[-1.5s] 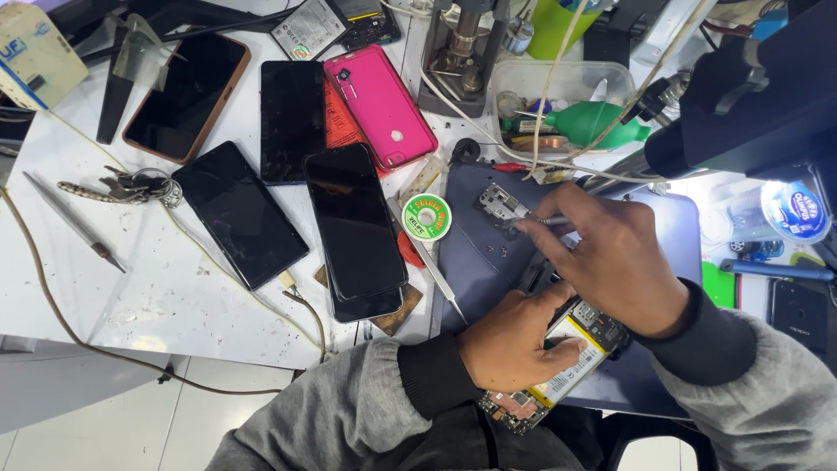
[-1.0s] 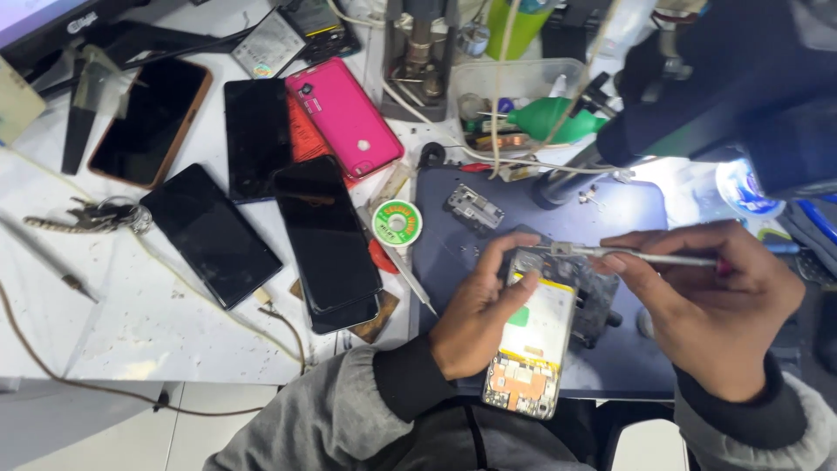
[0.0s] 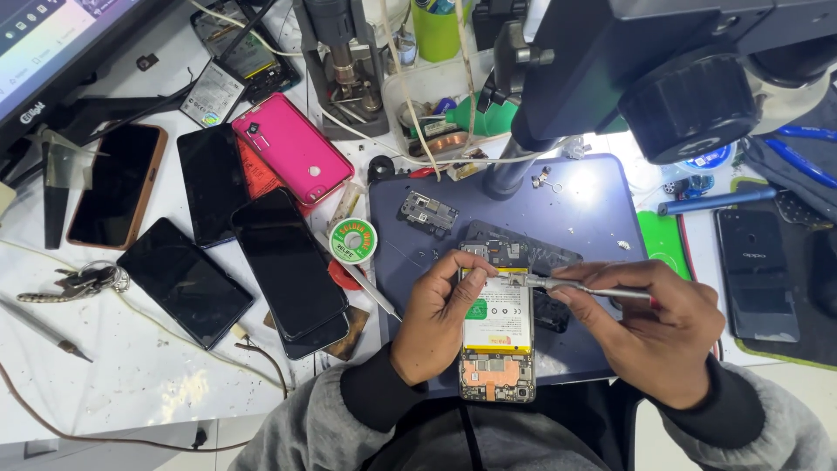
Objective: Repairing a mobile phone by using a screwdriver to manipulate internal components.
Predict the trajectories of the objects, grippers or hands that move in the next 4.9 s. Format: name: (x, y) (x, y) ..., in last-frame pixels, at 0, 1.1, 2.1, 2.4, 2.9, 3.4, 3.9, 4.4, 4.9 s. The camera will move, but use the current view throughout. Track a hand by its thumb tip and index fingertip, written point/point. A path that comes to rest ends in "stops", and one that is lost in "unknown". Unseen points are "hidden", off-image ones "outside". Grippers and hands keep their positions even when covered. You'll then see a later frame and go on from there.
opened phone with exposed battery: (497, 321) (496, 329) (502, 326) (501, 330) (492, 332) (489, 334) (492, 350) stops
silver screwdriver with red cap: (579, 287) (560, 295) (603, 278) (601, 273) (573, 276) (572, 272) (520, 238) (446, 226) (462, 219)
left hand: (480, 272)/(493, 278) (483, 277)/(493, 286) (498, 289)/(490, 233) (503, 297)/(500, 251) (494, 296)/(498, 251) (491, 298)/(491, 251) (493, 320)/(516, 275) (495, 325)/(508, 278) (499, 323)/(517, 274)
right hand: (555, 286)/(587, 291) (545, 308)/(572, 310) (594, 290)/(600, 286) (606, 280)/(587, 253) (593, 271)/(584, 229) (610, 254)/(586, 221) (484, 250)/(489, 231) (429, 242)/(438, 230) (442, 233)/(460, 221)

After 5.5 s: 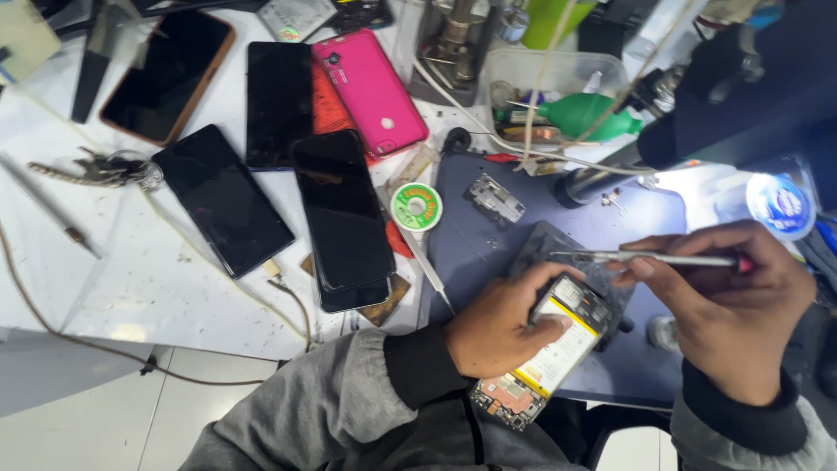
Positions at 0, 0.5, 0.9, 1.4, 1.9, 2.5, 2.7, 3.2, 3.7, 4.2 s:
opened phone with exposed battery: (544, 353) (549, 334) (545, 330) (543, 333) (543, 332) (543, 331) (546, 332) (562, 341) (558, 341) (554, 342)
silver screwdriver with red cap: (654, 259) (695, 304) (699, 304) (690, 304) (695, 307) (692, 309) (697, 311) (679, 321) (674, 320) (669, 321)
left hand: (556, 315)/(572, 273) (559, 294)/(562, 259) (557, 290)/(560, 254) (558, 291)/(559, 254) (560, 291)/(560, 254) (560, 291)/(560, 253) (561, 291)/(561, 252) (582, 306)/(586, 307) (581, 300)/(574, 303) (577, 303)/(571, 306)
right hand: (637, 259)/(680, 260) (674, 305)/(714, 308) (680, 306)/(717, 305) (668, 308)/(705, 305) (662, 309)/(708, 306) (663, 312)/(705, 315) (671, 312)/(709, 315) (655, 326)/(690, 327) (654, 328)/(683, 326) (645, 330)/(676, 327)

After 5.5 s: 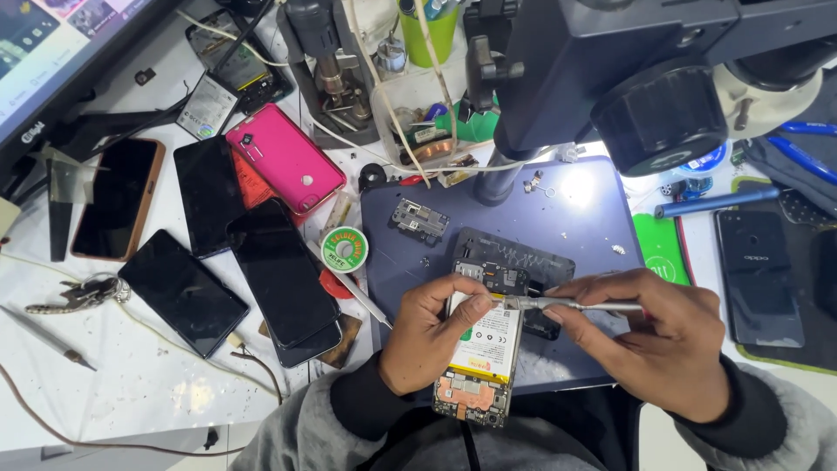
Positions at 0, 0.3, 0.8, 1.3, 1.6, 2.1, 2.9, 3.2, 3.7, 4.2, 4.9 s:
opened phone with exposed battery: (481, 343) (486, 344) (484, 338) (482, 336) (476, 337) (478, 337) (478, 339) (486, 335) (485, 319) (535, 309) (506, 384)
silver screwdriver with red cap: (575, 304) (575, 305) (583, 299) (561, 295) (550, 292) (542, 294) (551, 293) (567, 291) (669, 245) (632, 253) (632, 253)
left hand: (486, 299)/(491, 302) (497, 317)/(505, 296) (486, 302)/(477, 242) (487, 302)/(480, 244) (483, 303)/(476, 244) (482, 302)/(475, 243) (485, 306)/(476, 242) (485, 304)/(470, 236) (475, 297)/(486, 276) (498, 339)/(492, 297) (514, 391)/(522, 352)
right hand: (551, 313)/(583, 301) (555, 313)/(585, 306) (578, 308)/(591, 307) (576, 312)/(569, 276) (594, 297)/(567, 262) (583, 295)/(562, 254) (582, 292)/(564, 256) (605, 287)/(581, 261) (679, 258)/(681, 262) (587, 312)/(628, 233) (427, 249)/(407, 198)

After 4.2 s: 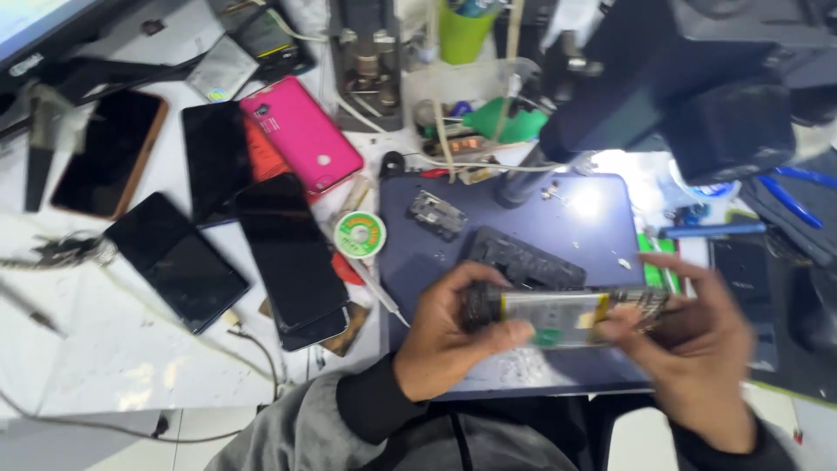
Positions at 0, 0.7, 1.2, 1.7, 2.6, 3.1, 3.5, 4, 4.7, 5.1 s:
opened phone with exposed battery: (565, 317) (523, 389) (531, 384) (527, 339) (514, 348) (511, 353) (514, 354) (516, 352) (518, 349) (546, 313)
black and silver motherboard cover plate: (435, 215) (427, 215) (491, 237) (587, 269) (521, 297) (523, 302) (521, 304) (523, 306) (527, 297) (562, 262)
left hand: (533, 341)/(524, 300) (533, 396)/(541, 358) (546, 360)/(559, 328) (517, 311)/(533, 274) (505, 305)/(527, 298) (499, 302)/(504, 323) (497, 302)/(526, 307) (495, 304)/(523, 314) (497, 320)/(526, 305) (547, 276)/(546, 280)
right hand: (613, 324)/(660, 254) (446, 247)/(435, 193) (454, 221)/(450, 210) (575, 290)/(590, 257) (533, 325)/(531, 287) (524, 330)/(529, 284) (543, 297)/(529, 283) (544, 297)/(528, 287) (528, 329)/(530, 285) (565, 291)/(582, 242)

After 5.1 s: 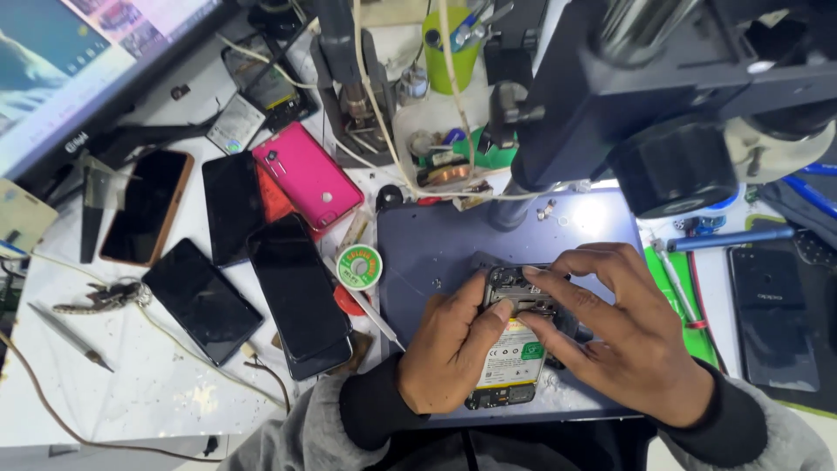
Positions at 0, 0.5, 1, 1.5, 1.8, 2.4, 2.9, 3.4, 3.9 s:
opened phone with exposed battery: (513, 339) (496, 323) (498, 333) (497, 340) (499, 340) (505, 362) (503, 361) stops
black and silver motherboard cover plate: (521, 289) (506, 278) (510, 290) (512, 295) (514, 295) (533, 311) (530, 310) (530, 316) (522, 310)
left hand: (508, 304)/(516, 305) (491, 284)/(515, 275) (492, 293)/(512, 289) (493, 298)/(510, 299) (495, 292)/(492, 319) (512, 315)/(489, 333) (505, 312)/(503, 334) (508, 311)/(528, 304) (494, 294)/(506, 313)
right hand: (525, 317)/(534, 270) (515, 307)/(526, 258) (515, 321)/(522, 272) (520, 320)/(518, 276) (520, 318)/(518, 274) (508, 303)/(494, 288) (506, 307)/(497, 286) (511, 304)/(494, 285) (550, 277)/(513, 272)

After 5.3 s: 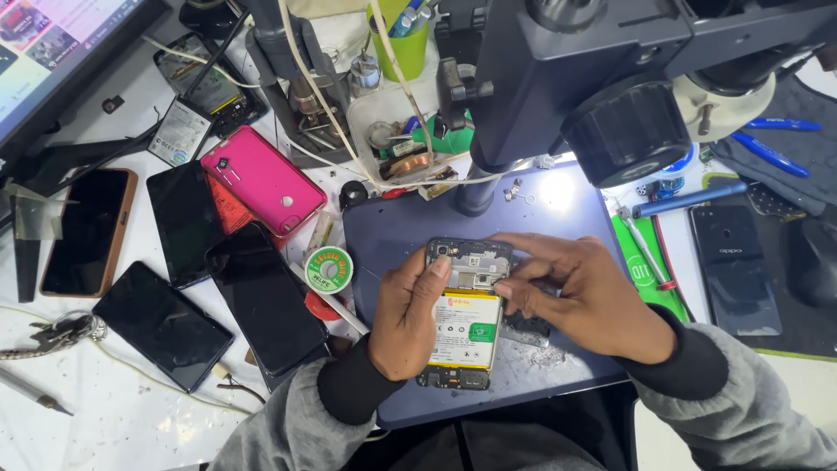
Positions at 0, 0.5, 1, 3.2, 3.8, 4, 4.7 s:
opened phone with exposed battery: (463, 314) (467, 343) (491, 361) (527, 282) (478, 335) stops
silver screwdriver with red cap: (642, 247) (621, 240) hidden hidden (552, 261) (544, 263) (540, 263)
black and silver motherboard cover plate: (469, 264) (478, 289) (516, 324) hidden (486, 282) stops
left hand: (438, 263)/(459, 279) (465, 281)/(480, 296) (488, 335)/(488, 339) (496, 268)/(494, 288) (469, 280)/(470, 296) (469, 280)/(472, 294) (469, 280)/(476, 288)
right hand: (501, 291)/(486, 235) (640, 263)/(657, 265) unknown

